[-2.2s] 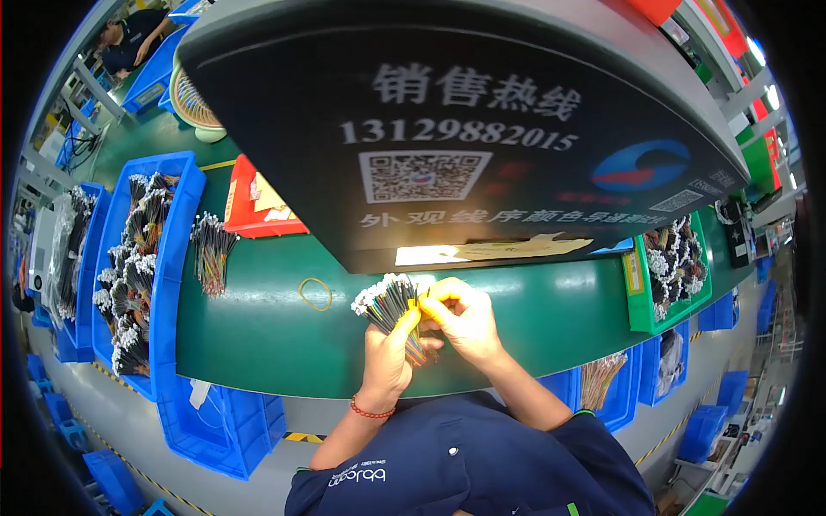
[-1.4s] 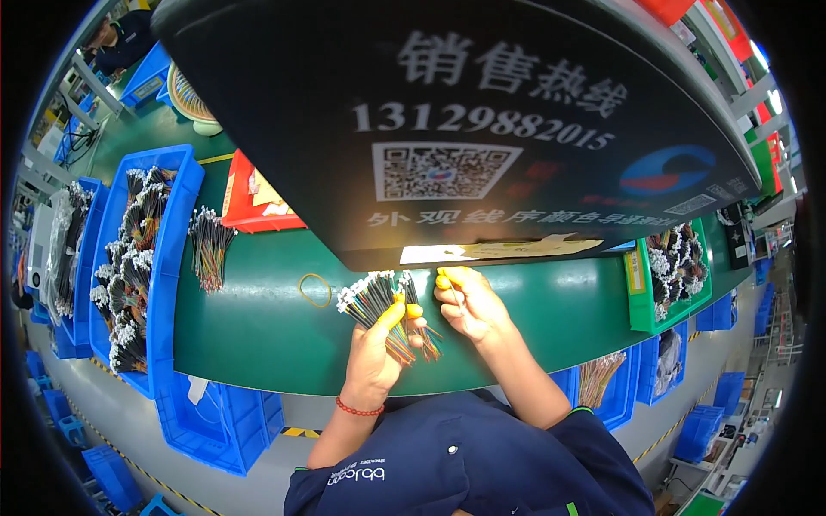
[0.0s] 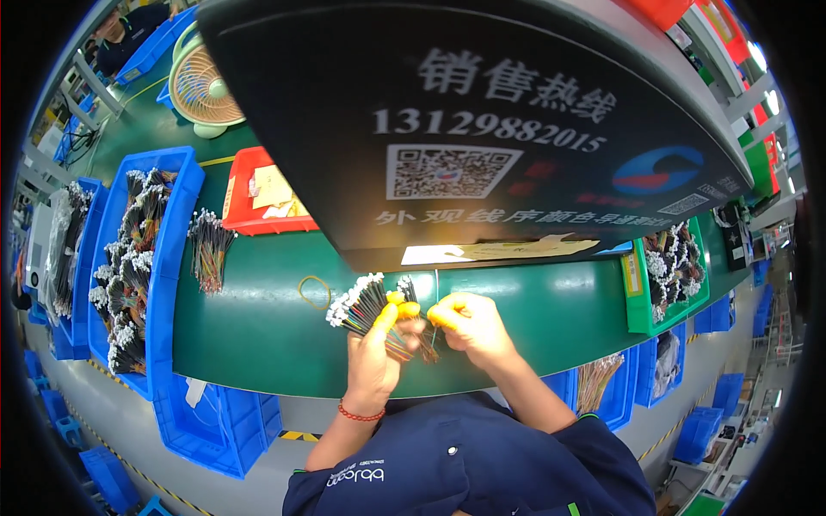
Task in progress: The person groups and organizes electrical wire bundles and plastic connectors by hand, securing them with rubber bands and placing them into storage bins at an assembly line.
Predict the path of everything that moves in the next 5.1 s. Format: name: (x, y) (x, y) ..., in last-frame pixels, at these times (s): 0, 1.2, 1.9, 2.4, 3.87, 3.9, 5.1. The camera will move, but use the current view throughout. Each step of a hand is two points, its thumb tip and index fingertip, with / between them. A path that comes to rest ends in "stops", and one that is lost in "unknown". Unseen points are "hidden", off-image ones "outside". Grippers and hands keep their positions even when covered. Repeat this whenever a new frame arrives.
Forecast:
bundle of wires with white connectors: (365, 312) (383, 312) (380, 314) (382, 314) (361, 316) (365, 315) (384, 310)
left hand: (388, 308)/(396, 296) (406, 312)/(410, 304) (398, 312)/(410, 306) (406, 314)/(408, 304) (379, 326)/(381, 319) (384, 321)/(386, 314) (408, 311)/(412, 303)
right hand: (435, 308)/(435, 317) (445, 268)/(443, 281) (446, 273)/(439, 285) (439, 279)/(431, 283) (430, 301)/(431, 305) (426, 305)/(428, 309) (429, 282)/(426, 285)

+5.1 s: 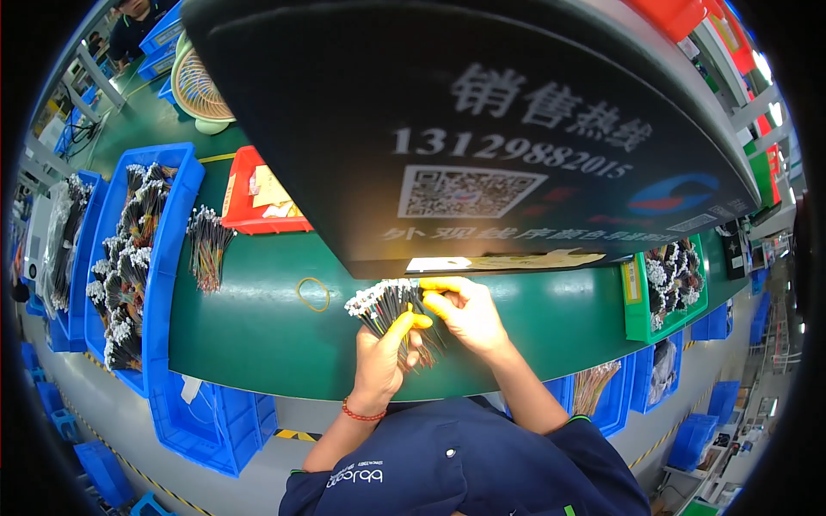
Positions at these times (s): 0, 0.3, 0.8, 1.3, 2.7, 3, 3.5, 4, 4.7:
bundle of wires with white connectors: (383, 313) (384, 314) (382, 315) (386, 315) (374, 316) (375, 317) (352, 312) (342, 324) (383, 317)
left hand: (407, 315)/(411, 307) (406, 317)/(410, 309) (406, 314)/(410, 306) (409, 315)/(413, 310) (400, 316)/(402, 311) (401, 315)/(403, 309) (379, 313)/(380, 304) (366, 323)/(366, 313) (408, 315)/(413, 307)
right hand: (429, 287)/(425, 289) (446, 274)/(441, 286) (432, 290)/(428, 295) (446, 274)/(439, 282) (444, 274)/(440, 289) (444, 275)/(442, 288) (427, 301)/(430, 290) (446, 273)/(441, 290) (426, 296)/(424, 305)

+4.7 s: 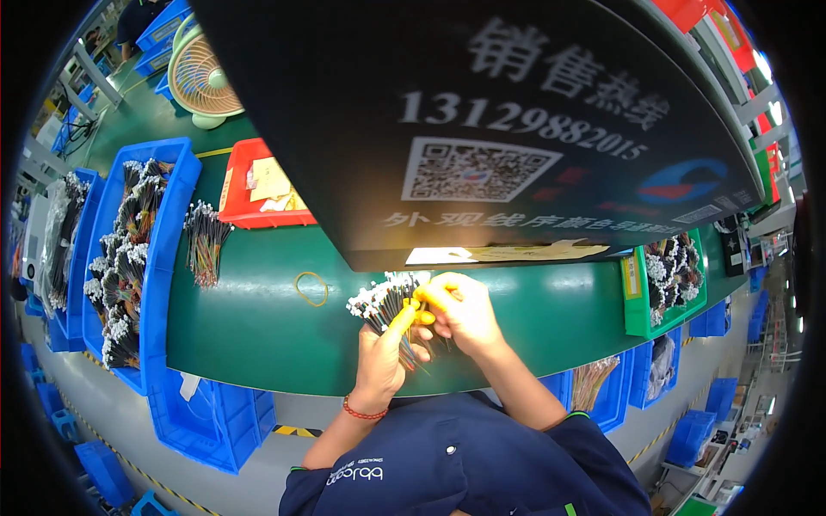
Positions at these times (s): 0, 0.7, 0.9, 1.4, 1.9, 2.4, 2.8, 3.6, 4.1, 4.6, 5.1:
bundle of wires with white connectors: (383, 311) (383, 309) (380, 310) (373, 309) (370, 310) (361, 308) (382, 309) (373, 309) (373, 304) (374, 308) (387, 306)
single wire with white connector: hidden (411, 296) (441, 301) (441, 301) (435, 297) hidden hidden hidden hidden hidden hidden
left hand: (408, 309)/(414, 301) (406, 310)/(411, 301) (407, 311)/(409, 302) (397, 310)/(402, 307) (396, 311)/(398, 309) (388, 310)/(391, 306) (402, 312)/(409, 304) (395, 311)/(400, 305) (398, 303)/(401, 301) (400, 310)/(405, 307) (414, 312)/(416, 310)
right hand: (427, 290)/(425, 299) (419, 300)/(419, 295) (443, 272)/(440, 283) (447, 270)/(443, 280) (446, 270)/(446, 271) (422, 300)/(425, 290) (435, 281)/(430, 292) (442, 281)/(436, 292) (448, 285)/(440, 299) (449, 268)/(445, 281) (426, 323)/(426, 328)

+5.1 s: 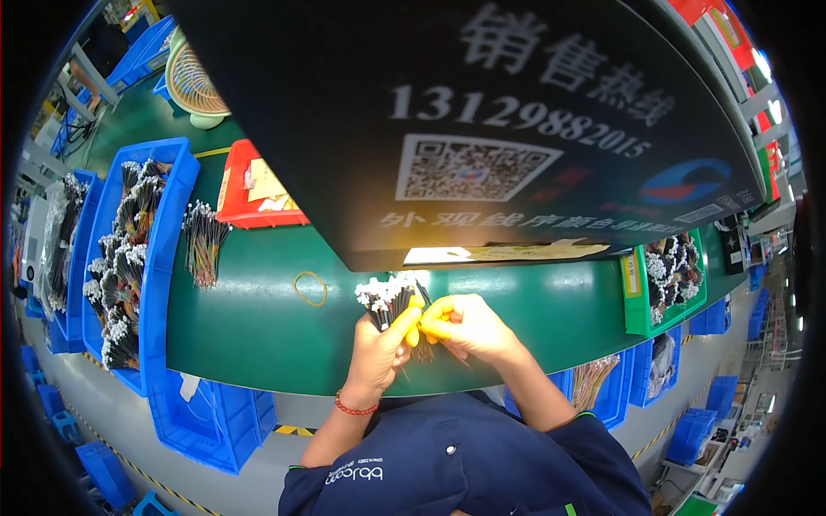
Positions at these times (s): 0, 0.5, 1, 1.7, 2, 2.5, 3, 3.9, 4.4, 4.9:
bundle of wires with white connectors: (386, 306) (365, 306) (375, 307) stops
left hand: (413, 313)/(415, 310) (385, 306)/(391, 297) (403, 309)/(407, 304) (398, 308)/(403, 308) (401, 309)/(405, 308) (401, 312)/(413, 312) (409, 310)/(413, 299) (404, 310)/(408, 304) stops
right hand: (425, 323)/(425, 328) (448, 274)/(439, 285) (449, 269)/(442, 283) (446, 267)/(441, 278) (425, 281)/(424, 299) (450, 268)/(443, 279) (423, 293)/(420, 295) (444, 269)/(441, 280) (426, 287)/(422, 281) (448, 264)/(442, 272)

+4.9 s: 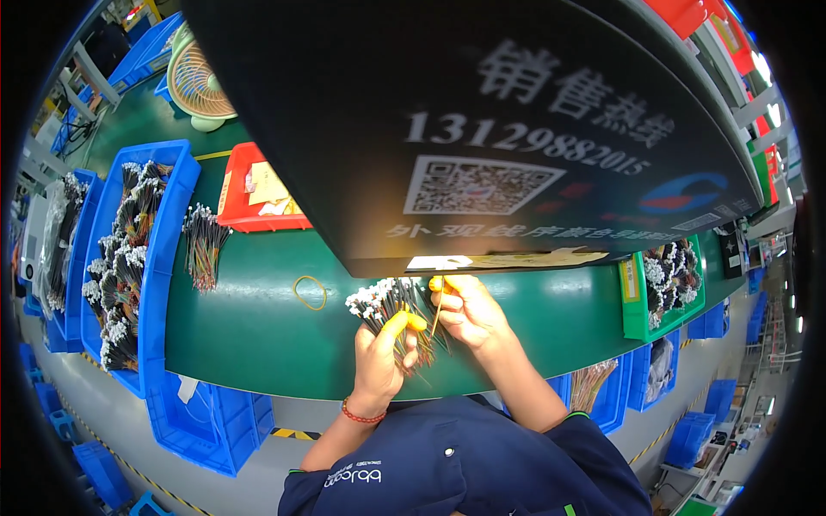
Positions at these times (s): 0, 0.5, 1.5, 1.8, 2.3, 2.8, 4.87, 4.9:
bundle of wires with white connectors: (377, 311) (381, 312) (342, 290) (388, 300) (356, 299) (351, 297) stops
left hand: (401, 315)/(409, 314) (407, 314)/(409, 308) (364, 289)/(366, 293) (419, 304)/(421, 307) (384, 298)/(393, 289) (378, 296)/(387, 287) stops
right hand: (448, 269)/(441, 277) (421, 292)/(418, 304) (437, 297)/(438, 302) (430, 322)/(432, 323) (446, 277)/(438, 291) (447, 272)/(444, 282) (442, 286)/(442, 283) (447, 284)/(450, 275)

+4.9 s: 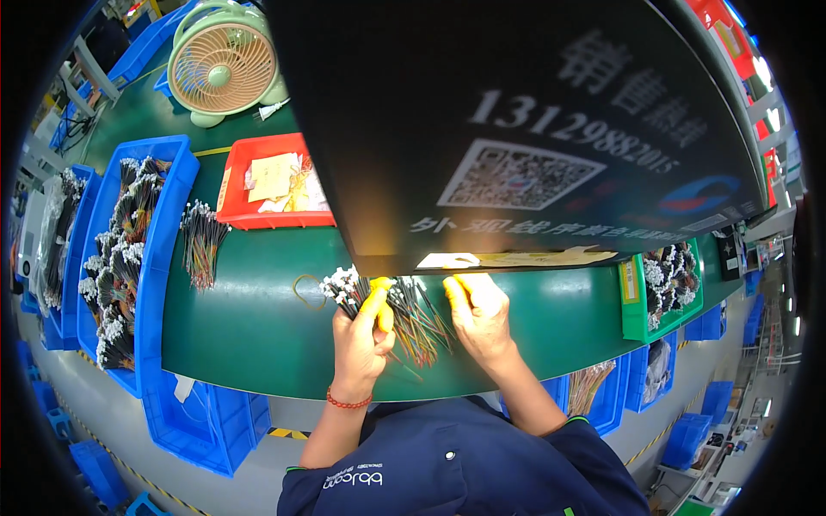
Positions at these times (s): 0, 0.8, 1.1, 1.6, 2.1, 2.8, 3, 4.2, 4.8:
bundle of wires with white connectors: (350, 293) (339, 301) (318, 339) (370, 293) (376, 299) (380, 299) (380, 299) (384, 302) (376, 300)
single wire with white connector: hidden hidden (453, 314) (451, 293) hidden hidden hidden hidden hidden
single wire with white connector: hidden hidden hidden hidden hidden hidden hidden (421, 290) (450, 304)
left hand: (378, 293)/(386, 288) (361, 289)/(377, 281) (341, 328)/(341, 315) (391, 300)/(398, 293) (395, 306)/(401, 302) (404, 308)/(409, 305) (404, 309)/(408, 306) (408, 309)/(412, 304) (397, 308)/(400, 301)
right hand: (448, 283)/(451, 274) (409, 360)/(412, 356) (456, 300)/(450, 312) (450, 259)/(440, 271) (440, 273)/(428, 288) (453, 263)/(440, 272) (450, 259)/(437, 269) (418, 294)/(413, 290) (454, 267)/(446, 278)

